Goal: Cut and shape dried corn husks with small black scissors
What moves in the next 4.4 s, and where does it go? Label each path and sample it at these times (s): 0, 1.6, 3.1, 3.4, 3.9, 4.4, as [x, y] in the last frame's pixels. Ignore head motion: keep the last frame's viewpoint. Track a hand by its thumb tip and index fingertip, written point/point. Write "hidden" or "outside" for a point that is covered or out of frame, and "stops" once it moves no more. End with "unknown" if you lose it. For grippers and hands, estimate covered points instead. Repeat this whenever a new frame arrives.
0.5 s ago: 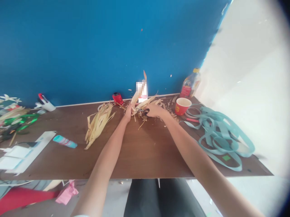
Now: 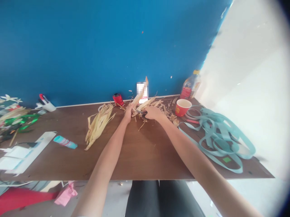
broad dried corn husk: [138, 97] [139, 97] [136, 96] [145, 99] [144, 98] [136, 94]
left hand: [134, 103]/[138, 103] [134, 103]/[136, 101] [132, 102]/[135, 105] [139, 106]/[138, 105] [139, 108]/[138, 107] [134, 103]/[133, 103]

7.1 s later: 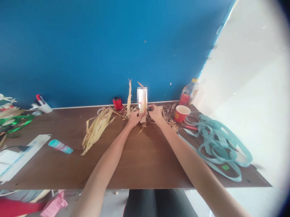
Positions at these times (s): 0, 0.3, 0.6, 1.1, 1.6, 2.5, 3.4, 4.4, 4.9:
small black scissors: [151, 108] [151, 108] [152, 110] [152, 112] [152, 109] [150, 110] [150, 113] [153, 114] [152, 115]
broad dried corn husk: [144, 105] [140, 105] [145, 104] [146, 105] [145, 104] [140, 101] [136, 101] [142, 100] [144, 99]
left hand: [144, 114]/[143, 116] [141, 112]/[142, 112] [146, 112]/[146, 112] [143, 110]/[145, 114] [146, 111]/[146, 110] [146, 110]/[145, 111] [142, 110]/[142, 110] stops
right hand: [146, 112]/[147, 107] [148, 111]/[149, 108] [149, 113]/[150, 108] [150, 114]/[151, 109] [150, 112]/[151, 107] [147, 112]/[148, 108] [151, 118]/[149, 114] [154, 119]/[153, 119] [154, 119]/[151, 119]

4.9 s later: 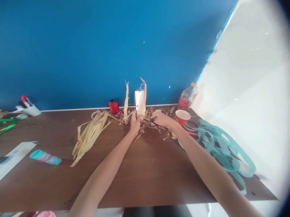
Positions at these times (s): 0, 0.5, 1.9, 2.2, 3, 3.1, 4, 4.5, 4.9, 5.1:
broad dried corn husk: [142, 103] [138, 104] [135, 103] [134, 105] [134, 108] [135, 108] [137, 113] stops
left hand: [141, 114]/[140, 112] [141, 114]/[140, 112] [141, 114]/[138, 112] [143, 115]/[140, 112] [145, 116]/[143, 114] [143, 114]/[142, 114] [139, 114]/[134, 115] [137, 112]/[133, 111] stops
right hand: [153, 125]/[150, 125] [153, 123]/[151, 123] [150, 123]/[148, 122] [150, 122]/[148, 121] [150, 121]/[147, 120] [152, 121]/[148, 119] [152, 122]/[150, 121] [153, 124]/[150, 124] [151, 126]/[148, 122] [149, 126]/[146, 122]

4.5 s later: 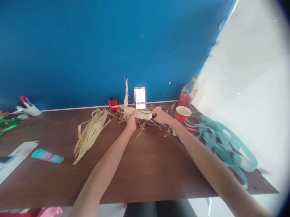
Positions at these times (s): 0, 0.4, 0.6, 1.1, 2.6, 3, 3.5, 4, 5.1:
small black scissors: [153, 116] [152, 117] [151, 116] [150, 117] [151, 117] [153, 112] [154, 111] [155, 110] [150, 111]
broad dried corn husk: [137, 113] [137, 113] [137, 112] [137, 112] [137, 114] [136, 115] [139, 116] [139, 116] [144, 120]
left hand: [137, 109]/[133, 108] [137, 109]/[134, 109] [137, 109]/[134, 109] [138, 109]/[135, 109] [136, 109]/[132, 108] [138, 111]/[135, 110] [144, 113]/[133, 105] [143, 114]/[129, 105] [141, 110]/[143, 115]
right hand: [153, 121]/[150, 120] [151, 123]/[148, 119] [149, 122]/[146, 119] [148, 122]/[145, 119] [149, 121]/[145, 121] [151, 116]/[148, 114] [155, 116]/[152, 111] [154, 114]/[153, 110] [148, 115]/[146, 107]

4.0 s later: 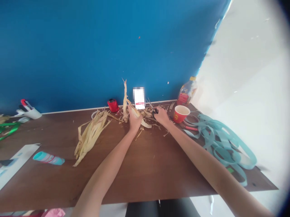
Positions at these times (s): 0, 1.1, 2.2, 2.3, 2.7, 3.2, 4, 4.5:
small black scissors: [155, 110] [149, 111] [149, 111] [149, 111] [151, 110] [151, 110] [147, 115] [145, 118]
broad dried corn husk: [138, 116] [143, 120] [146, 120] [146, 121] [146, 121] [146, 120] [143, 118] [139, 116]
left hand: [142, 115]/[128, 106] [140, 111]/[142, 115] [143, 112]/[144, 117] [143, 112]/[144, 117] [143, 112]/[143, 115] [144, 113]/[143, 113] [140, 111]/[139, 114] [139, 111]/[138, 114]
right hand: [154, 114]/[152, 110] [148, 116]/[145, 107] [148, 115]/[146, 107] [148, 115]/[147, 107] [149, 114]/[149, 105] [147, 113]/[150, 105] [145, 118]/[145, 114] [145, 122]/[143, 118]

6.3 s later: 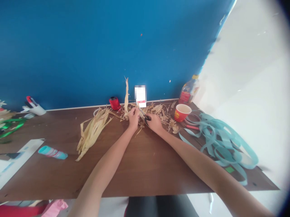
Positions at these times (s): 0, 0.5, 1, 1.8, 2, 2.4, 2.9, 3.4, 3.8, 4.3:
small black scissors: [146, 116] [146, 116] [148, 115] [150, 114] [150, 114] [152, 112] [153, 111] [153, 112] [149, 114] [147, 115]
broad dried corn husk: [141, 114] [142, 114] [143, 115] [145, 116] [145, 117] [146, 117] [148, 117] [147, 118] [144, 114] [143, 115]
left hand: [138, 108]/[139, 112] [140, 108]/[140, 113] [139, 108]/[140, 112] [141, 110]/[140, 111] [143, 110]/[142, 111] [145, 110]/[145, 112] [147, 112]/[146, 113] [147, 112]/[146, 112] [141, 109]/[140, 109] [141, 109]/[139, 110]
right hand: [148, 120]/[143, 117] [148, 120]/[144, 116] [149, 118]/[145, 115] [147, 115]/[147, 111] [147, 115]/[147, 111] [150, 113]/[151, 109] [151, 114]/[152, 107] [149, 113]/[151, 108] [148, 118]/[147, 112] [147, 119]/[145, 114]

